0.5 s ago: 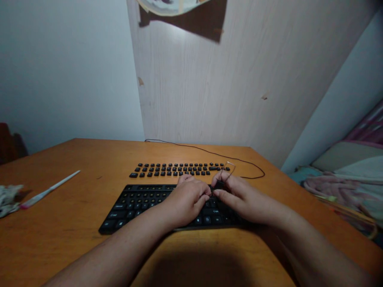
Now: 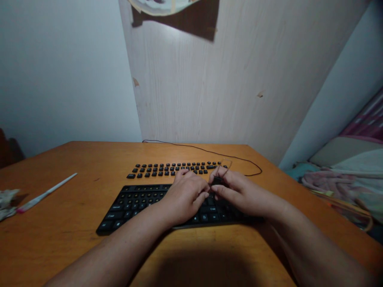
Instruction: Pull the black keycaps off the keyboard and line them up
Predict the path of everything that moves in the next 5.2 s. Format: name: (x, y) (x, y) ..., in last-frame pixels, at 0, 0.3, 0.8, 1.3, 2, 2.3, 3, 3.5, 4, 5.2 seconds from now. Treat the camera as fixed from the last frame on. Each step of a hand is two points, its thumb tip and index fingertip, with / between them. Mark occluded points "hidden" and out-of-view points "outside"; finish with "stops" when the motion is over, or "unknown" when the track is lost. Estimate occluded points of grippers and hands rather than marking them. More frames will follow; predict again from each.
left hand: (207, 194)/(207, 196) (203, 186)/(208, 188) (210, 191)/(209, 193) (210, 190)/(209, 194) (209, 194)/(209, 196) (208, 195)/(206, 196) (205, 196)/(205, 197) (205, 196)/(205, 197) (199, 193)/(201, 197) (198, 198)/(203, 200)
right hand: (215, 189)/(211, 188) (216, 184)/(213, 181) (215, 183)/(213, 178) (213, 186)/(213, 184) (213, 190)/(210, 189) (213, 191)/(211, 190) (213, 193)/(211, 195) (213, 194)/(209, 194) (213, 195)/(208, 195) (207, 187)/(212, 191)

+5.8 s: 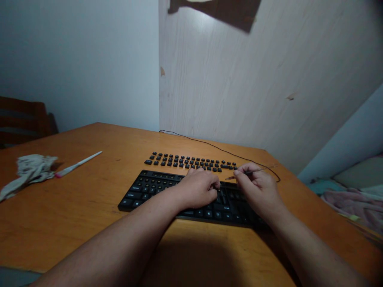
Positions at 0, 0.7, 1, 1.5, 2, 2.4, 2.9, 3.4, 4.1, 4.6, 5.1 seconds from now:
wire keycap puller with black handle: (246, 175) (249, 172) (251, 172) (237, 181) (243, 178) (243, 180) (243, 179) (242, 179) (241, 179) (240, 179) (234, 179)
large black keycap: hidden (225, 192) (219, 181) (220, 175) (224, 175) (224, 175) (224, 175) stops
left hand: (215, 192)/(219, 191) (223, 190)/(228, 191) (219, 177)/(221, 175) (220, 172)/(220, 170) (223, 173)/(223, 174) (222, 173)/(221, 177) (222, 172)/(222, 177) (225, 173)/(221, 177) (223, 174)/(221, 177) (222, 174)/(221, 176) (220, 177)/(222, 171)
right hand: (236, 172)/(237, 179) (240, 169)/(242, 176) (240, 168)/(238, 168) (227, 184)/(223, 175) (230, 176)/(230, 181) (231, 175)/(229, 182) (230, 176)/(229, 182) (230, 177)/(228, 182) (229, 177)/(227, 181) (228, 177)/(227, 181) (226, 180)/(224, 178)

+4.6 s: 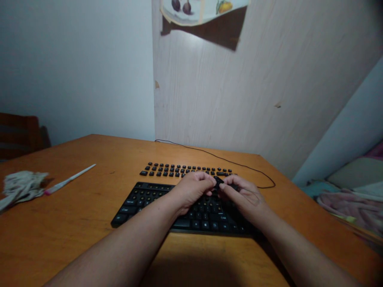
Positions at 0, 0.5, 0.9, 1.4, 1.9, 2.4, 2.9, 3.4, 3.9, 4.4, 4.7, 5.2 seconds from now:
wire keycap puller with black handle: (235, 187) (229, 188) (227, 190) (230, 183) (245, 184) (230, 191) (233, 189) (232, 183) (232, 179) (231, 176) (224, 177) (209, 182)
large black keycap: (218, 183) (216, 182) (213, 184) (211, 181) (209, 180) (211, 183) (216, 187) (220, 182) (223, 178) (221, 178) hidden hidden
left hand: (217, 183)/(216, 185) (215, 186)/(217, 180) (211, 180)/(215, 183) (211, 185)/(210, 178) (210, 182)/(208, 178) (212, 183)/(211, 181) (213, 183)/(212, 184) (192, 164)/(197, 168) (186, 161)/(195, 166) (185, 160)/(196, 167) (186, 159)/(199, 167) (192, 160)/(206, 168)
right hand: (222, 186)/(222, 190) (221, 189)/(219, 187) (221, 191)/(216, 188) (224, 187)/(220, 176) (240, 175)/(234, 165) (217, 194)/(215, 176) (221, 191)/(218, 182) unknown

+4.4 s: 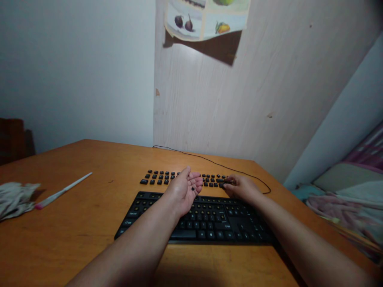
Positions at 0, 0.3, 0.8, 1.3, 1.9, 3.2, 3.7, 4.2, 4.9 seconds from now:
wire keycap puller with black handle: (231, 183) (227, 184) (213, 190) (217, 181) (224, 185) (230, 182) (242, 178) (255, 170) (264, 175)
tiny black plastic piece: (193, 189) (196, 189) hidden hidden hidden hidden (51, 189) stops
left hand: (188, 168)/(199, 174) (189, 167)/(202, 175) (196, 168)/(210, 176) (210, 176)/(206, 177) (106, 174)/(108, 177) (81, 161)/(78, 165) (166, 156)/(163, 165) (182, 171)/(175, 180) (167, 173)/(160, 181)
right hand: (225, 186)/(226, 183) (219, 185)/(217, 186) (205, 191)/(204, 196) (207, 178)/(207, 185) (212, 179)/(211, 176) (228, 174)/(222, 170) (251, 169)/(233, 169) (263, 155)/(248, 163) (273, 165)/(263, 165)

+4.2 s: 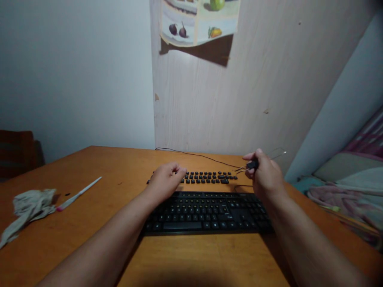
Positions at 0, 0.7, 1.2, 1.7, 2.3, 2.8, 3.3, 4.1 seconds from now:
wire keycap puller with black handle: (252, 165) (261, 169) (254, 170) stops
left hand: (186, 170)/(179, 178) (172, 173)/(166, 181) (171, 174)/(165, 182) (173, 176)/(167, 183) (175, 178)/(168, 184) (175, 179)/(169, 186) stops
right hand: (258, 150)/(245, 159) (269, 159)/(261, 160) (246, 164)/(249, 166) (245, 162)/(247, 168) stops

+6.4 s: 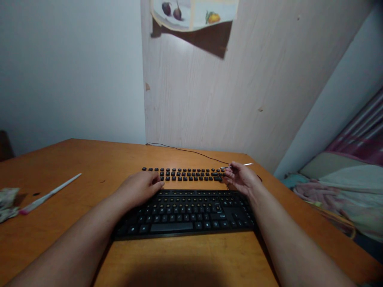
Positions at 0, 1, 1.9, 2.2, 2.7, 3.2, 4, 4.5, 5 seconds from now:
wire keycap puller with black handle: (235, 167) (229, 169) (235, 167) (238, 167) (238, 168) (219, 165) (143, 186) (144, 188) (139, 196)
left hand: (165, 183)/(158, 186) (165, 185)/(160, 188) (164, 183)/(158, 186) (162, 180)/(156, 184) (150, 186)/(146, 190) (146, 187)/(144, 188) (142, 184)/(140, 190) stops
right hand: (231, 164)/(230, 166) (225, 166)/(225, 167) (231, 163)/(231, 165) (236, 164)/(235, 166) (233, 163)/(235, 165) (216, 160)/(216, 162) (128, 193)/(134, 189) (134, 194)/(141, 190) (129, 202)/(136, 198)

